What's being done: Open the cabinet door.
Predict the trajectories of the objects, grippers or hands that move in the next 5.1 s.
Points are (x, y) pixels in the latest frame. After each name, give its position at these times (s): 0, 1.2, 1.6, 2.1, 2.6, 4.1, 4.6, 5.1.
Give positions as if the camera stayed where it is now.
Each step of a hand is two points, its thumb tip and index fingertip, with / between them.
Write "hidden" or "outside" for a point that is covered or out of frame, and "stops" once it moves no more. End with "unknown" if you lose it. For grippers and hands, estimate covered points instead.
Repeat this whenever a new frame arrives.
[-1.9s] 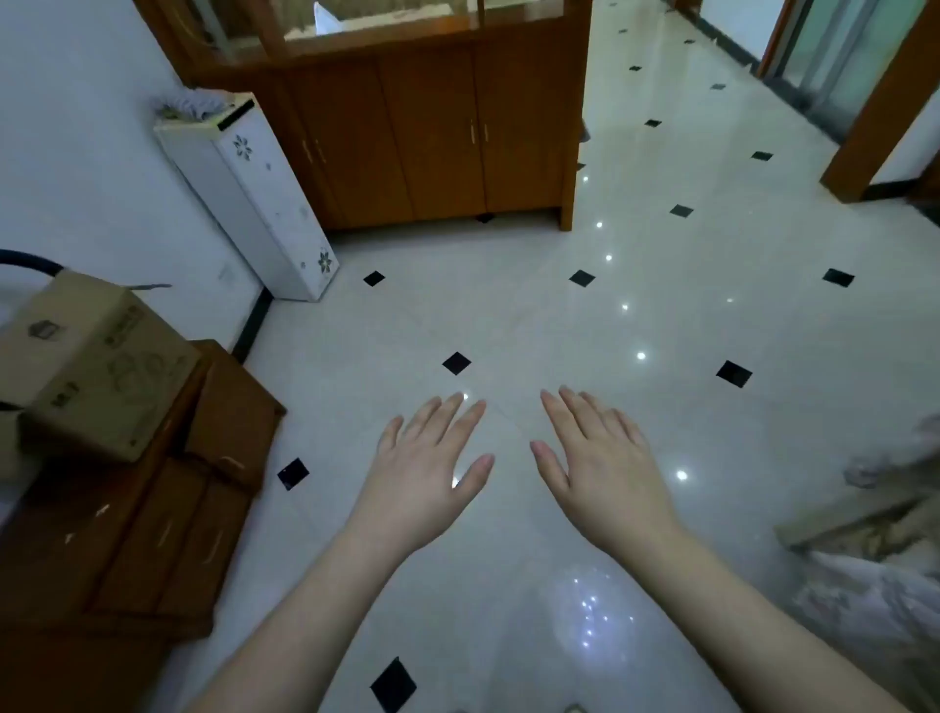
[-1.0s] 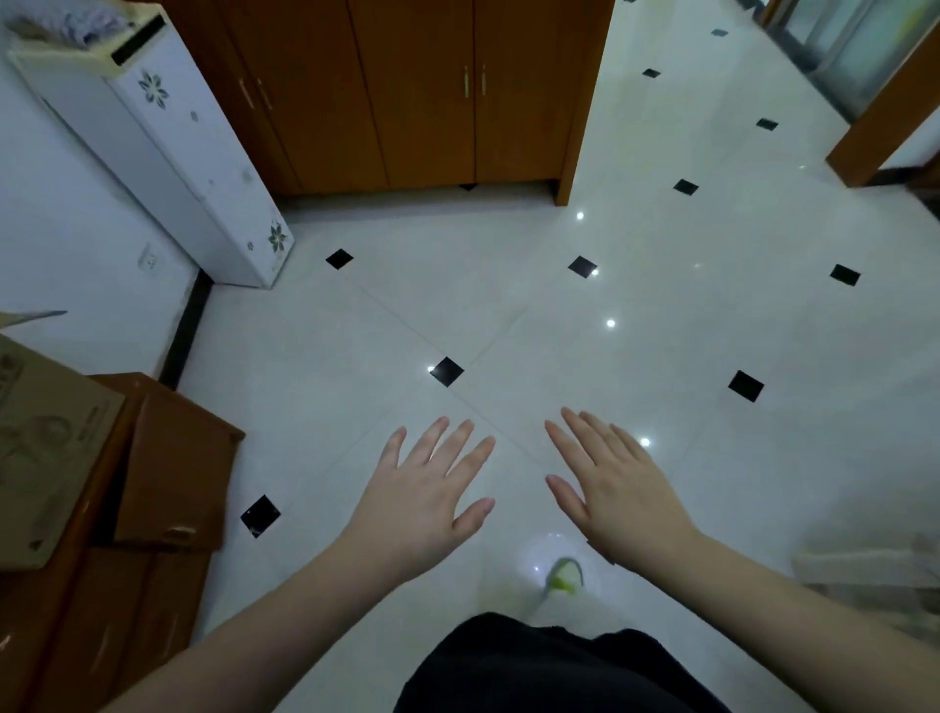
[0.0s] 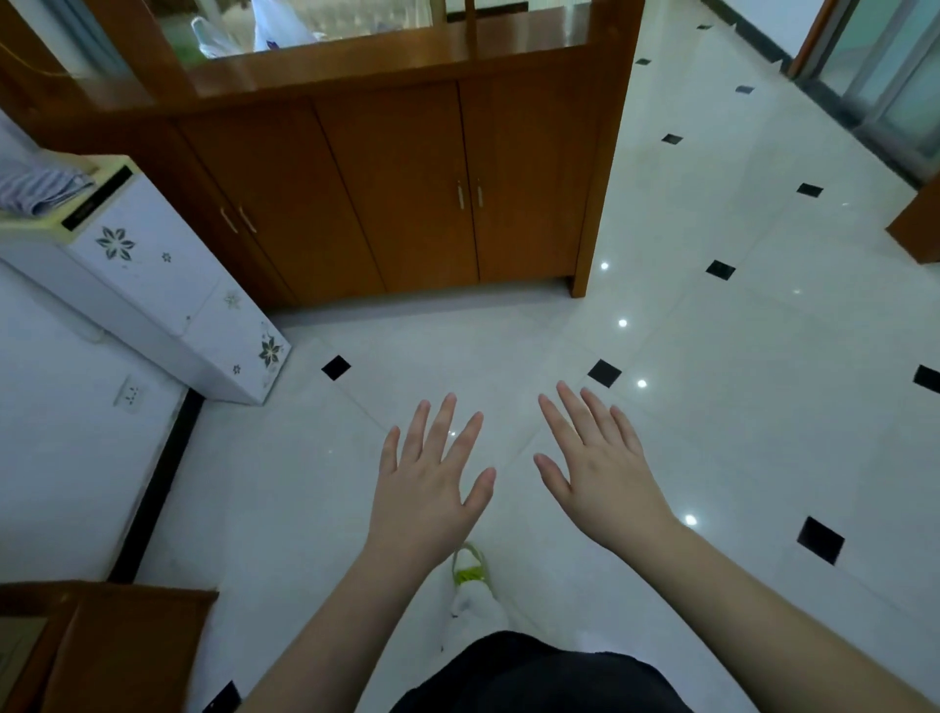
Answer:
wooden cabinet door (left-hinged): (407, 198) (407, 198) (407, 198) (407, 198) (396, 194) (368, 221) (353, 228) (356, 207)
wooden cabinet door (right-hinged): (527, 184) (527, 184) (527, 184) (527, 184) (552, 160) (565, 155) (582, 169) (585, 152)
left hand: (493, 466)/(478, 407) (466, 149)/(458, 136) (449, 143)/(441, 126) (443, 149)/(445, 147) (454, 172)/(451, 169) (445, 224)/(433, 254) (403, 248)/(393, 266) (410, 248)/(407, 248)
right hand: (541, 452)/(550, 402) (496, 167)/(504, 151) (472, 147)/(475, 130) (476, 152)/(474, 139) (471, 165)/(479, 165) (482, 192)/(511, 218) (548, 229)/(555, 247) (550, 226)/(559, 222)

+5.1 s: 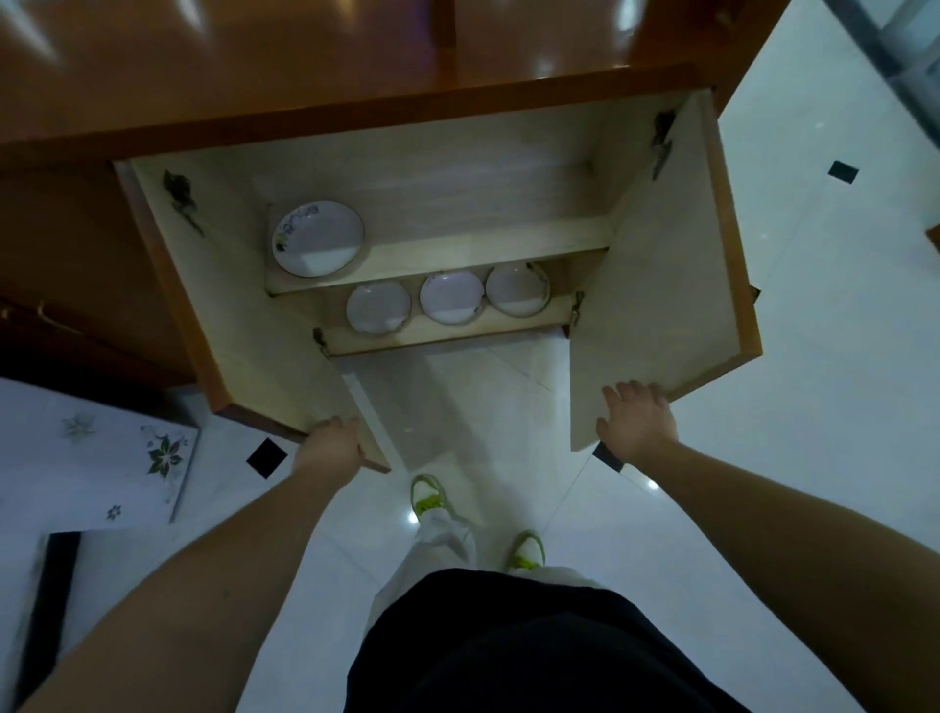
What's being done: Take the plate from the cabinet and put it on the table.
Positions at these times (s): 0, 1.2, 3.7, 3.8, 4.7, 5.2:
wooden cabinet door (left-hinged): (250, 316) (187, 353) (165, 319) stops
wooden cabinet door (right-hinged): (664, 279) (638, 289) stops
white plate with cartoon rim: (317, 238) (317, 238) (316, 237) (319, 240) (353, 248) (367, 256)
left hand: (356, 444)/(349, 430) (219, 475)/(200, 431) unknown
right hand: (600, 412)/(609, 389) (449, 389)/(457, 337) (358, 241)/(359, 246) (360, 243)/(359, 246) (405, 280)/(397, 268) (451, 262)/(437, 260)

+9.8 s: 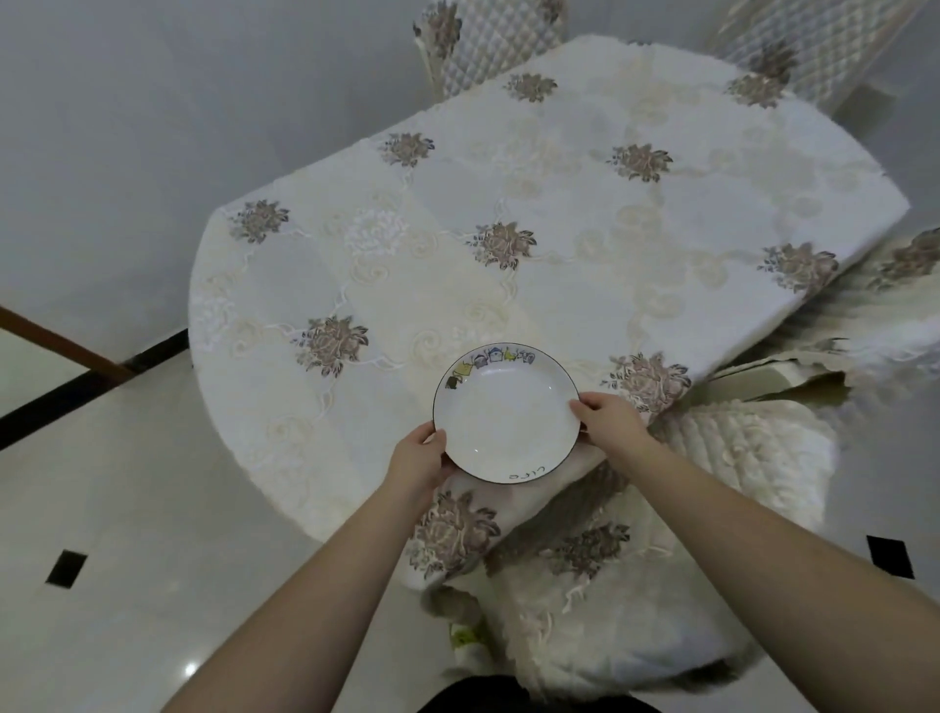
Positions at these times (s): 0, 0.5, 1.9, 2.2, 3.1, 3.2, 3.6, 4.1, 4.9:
left hand: (447, 433)/(454, 423) (446, 417)/(448, 408) (411, 439)/(419, 428) (445, 531)/(440, 486) outside/(408, 705) outside outside unknown
right hand: (572, 404)/(560, 410) (572, 395)/(561, 396) (589, 439)/(576, 440) (580, 487)/(583, 460) (613, 640)/(585, 537) (579, 678)/(550, 569) outside unknown

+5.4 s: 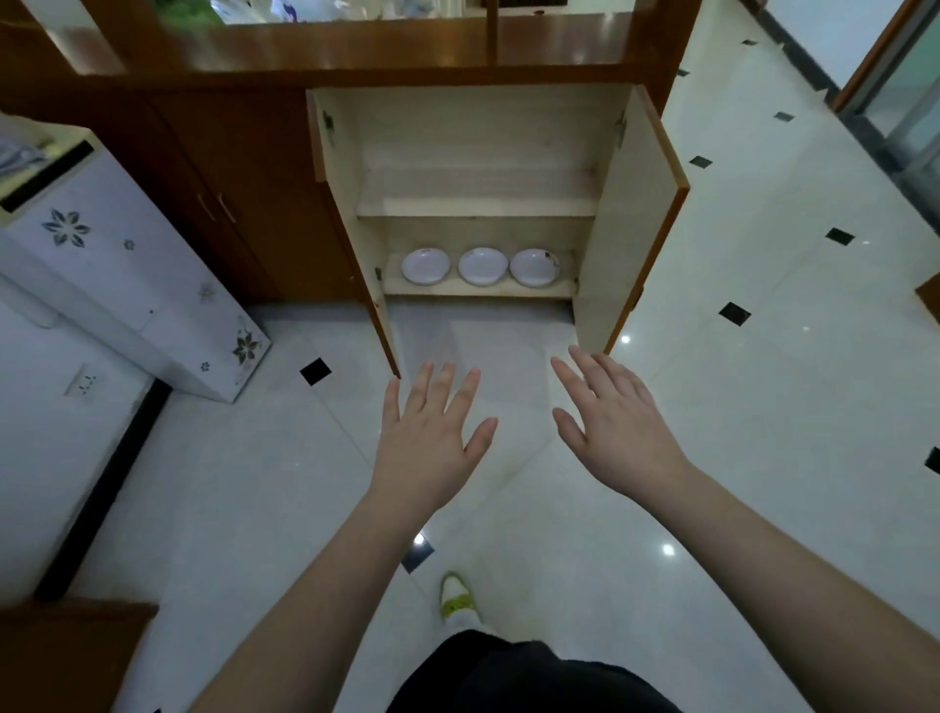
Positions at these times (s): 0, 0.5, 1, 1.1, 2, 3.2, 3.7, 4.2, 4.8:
white plate with cartoon rim: (535, 266) (535, 266) (535, 266) (535, 266) (535, 266) (535, 266) (532, 269) (535, 270) (521, 280)
left hand: (493, 412)/(474, 360) (455, 265)/(446, 226) (499, 191)/(492, 173) (494, 180)/(486, 166) (511, 172)/(510, 165) (521, 276)/(513, 269) (520, 278)/(521, 278) (522, 279)/(521, 272) (500, 293)/(503, 288)
right hand: (557, 404)/(558, 358) (508, 279)/(522, 253) (533, 199)/(546, 191) (534, 189)/(545, 181) (527, 173)/(541, 168) (544, 264)/(553, 254) (556, 277)/(562, 274) (560, 278)/(564, 272) (542, 294)/(547, 287)

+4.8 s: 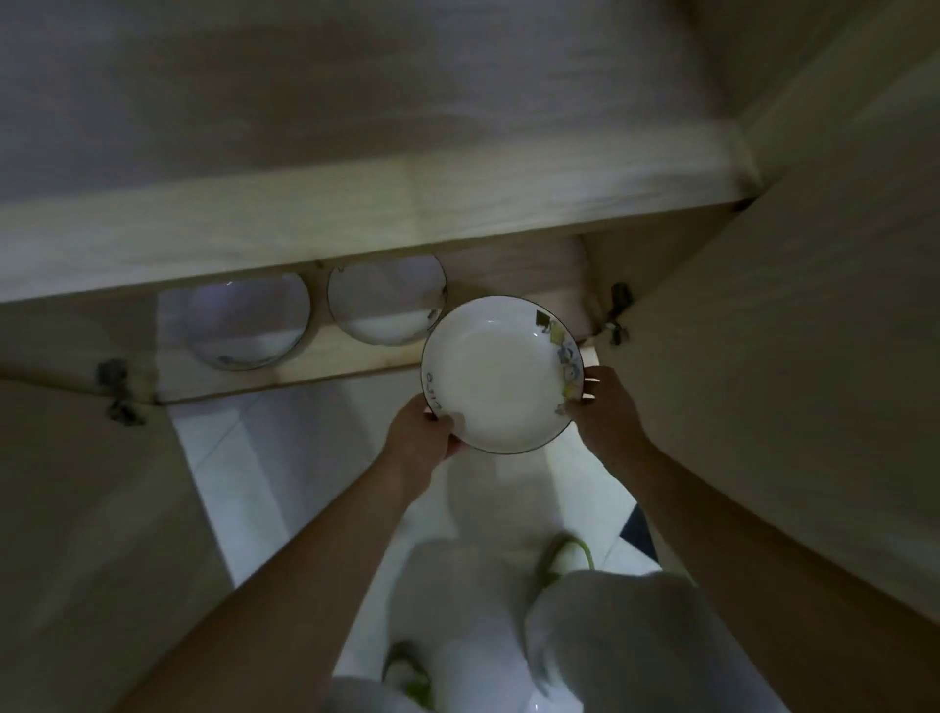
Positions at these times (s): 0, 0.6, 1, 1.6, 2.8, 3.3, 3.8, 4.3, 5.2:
white plate with cartoon rim: (502, 373) outside hidden hidden hidden hidden hidden hidden hidden
left hand: (453, 425)/(455, 397) outside/(391, 701) unknown
right hand: (563, 410)/(572, 384) (813, 625)/(757, 590) unknown

